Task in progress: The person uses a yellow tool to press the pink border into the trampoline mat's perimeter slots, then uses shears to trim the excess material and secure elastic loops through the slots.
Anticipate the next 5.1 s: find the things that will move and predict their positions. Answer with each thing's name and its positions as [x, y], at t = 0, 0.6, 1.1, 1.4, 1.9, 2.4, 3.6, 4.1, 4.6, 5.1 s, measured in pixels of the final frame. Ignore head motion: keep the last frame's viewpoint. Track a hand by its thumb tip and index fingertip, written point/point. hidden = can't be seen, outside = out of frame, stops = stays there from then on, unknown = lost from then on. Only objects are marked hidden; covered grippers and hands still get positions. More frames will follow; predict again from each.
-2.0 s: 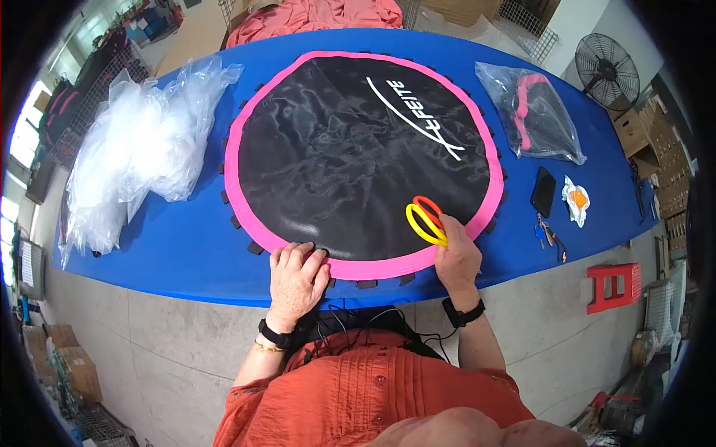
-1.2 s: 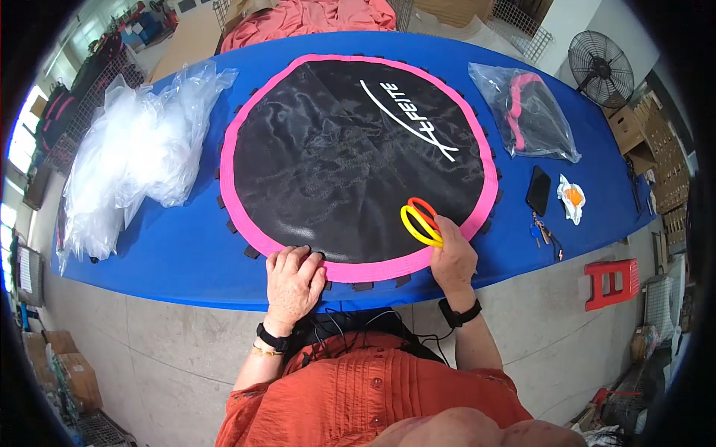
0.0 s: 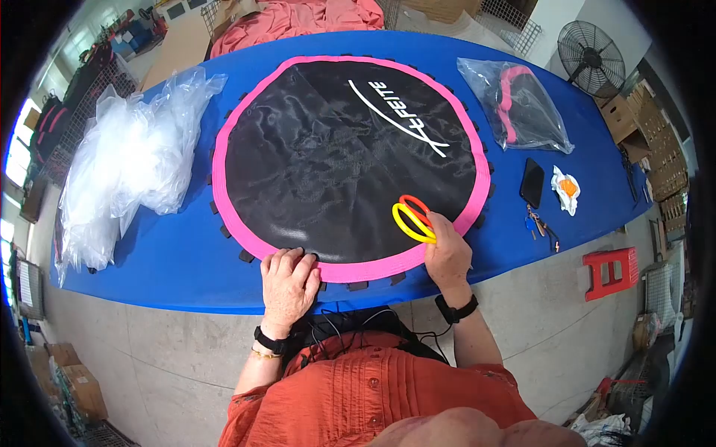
left hand: [316, 271]/[311, 256] [316, 271]/[312, 256] [316, 270]/[312, 256] [315, 271]/[311, 256] [316, 271]/[311, 256] [420, 361]/[411, 335] outside/[454, 415] outside/[446, 392] outside/[456, 391] [404, 290]/[394, 281]

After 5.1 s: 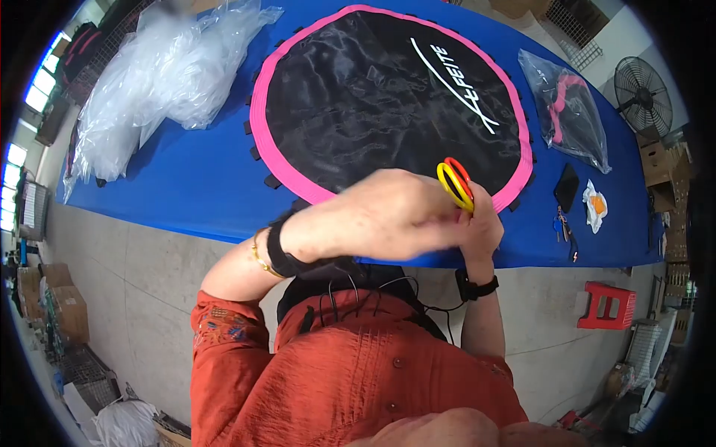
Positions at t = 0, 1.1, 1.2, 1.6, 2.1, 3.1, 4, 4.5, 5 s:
scissors with yellow and red handles: [459, 188] [459, 188] [456, 191] [403, 187] [391, 179] [387, 177] [386, 175] [390, 159] [385, 190]
left hand: [453, 240]/[441, 230] [382, 213]/[386, 185] [382, 213]/[386, 185] [382, 213]/[386, 185] [383, 214]/[385, 184] [383, 215]/[384, 184] [383, 215]/[385, 188] [383, 216]/[386, 189] [381, 216]/[380, 194]
right hand: [469, 205]/[473, 182] [470, 205]/[473, 181] [467, 207]/[467, 183] [416, 200]/[413, 181] [404, 194]/[401, 177] [402, 190]/[396, 171] [401, 188]/[396, 170] [405, 172]/[400, 157] [399, 202]/[395, 189]

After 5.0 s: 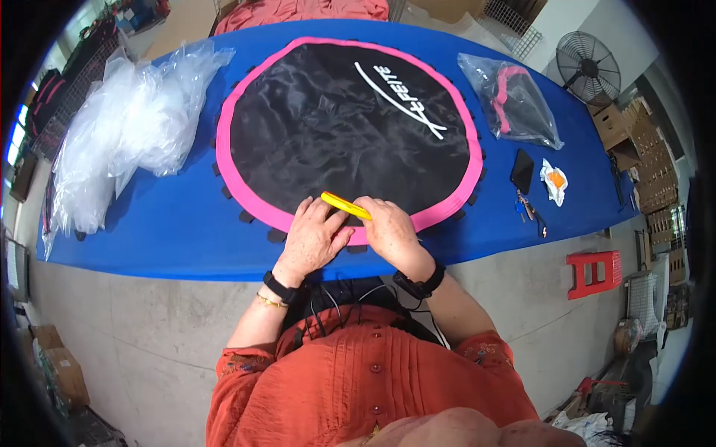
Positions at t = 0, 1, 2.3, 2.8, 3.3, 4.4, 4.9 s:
scissors with yellow and red handles: [350, 208] [353, 169] [335, 165] [326, 166] [315, 163] [293, 137] [358, 115]
right hand: [365, 217]/[359, 206] [365, 177]/[364, 171] [346, 171]/[345, 165] [338, 174]/[338, 169] [330, 174]/[328, 165] [309, 143]/[307, 138] [371, 123]/[368, 120]

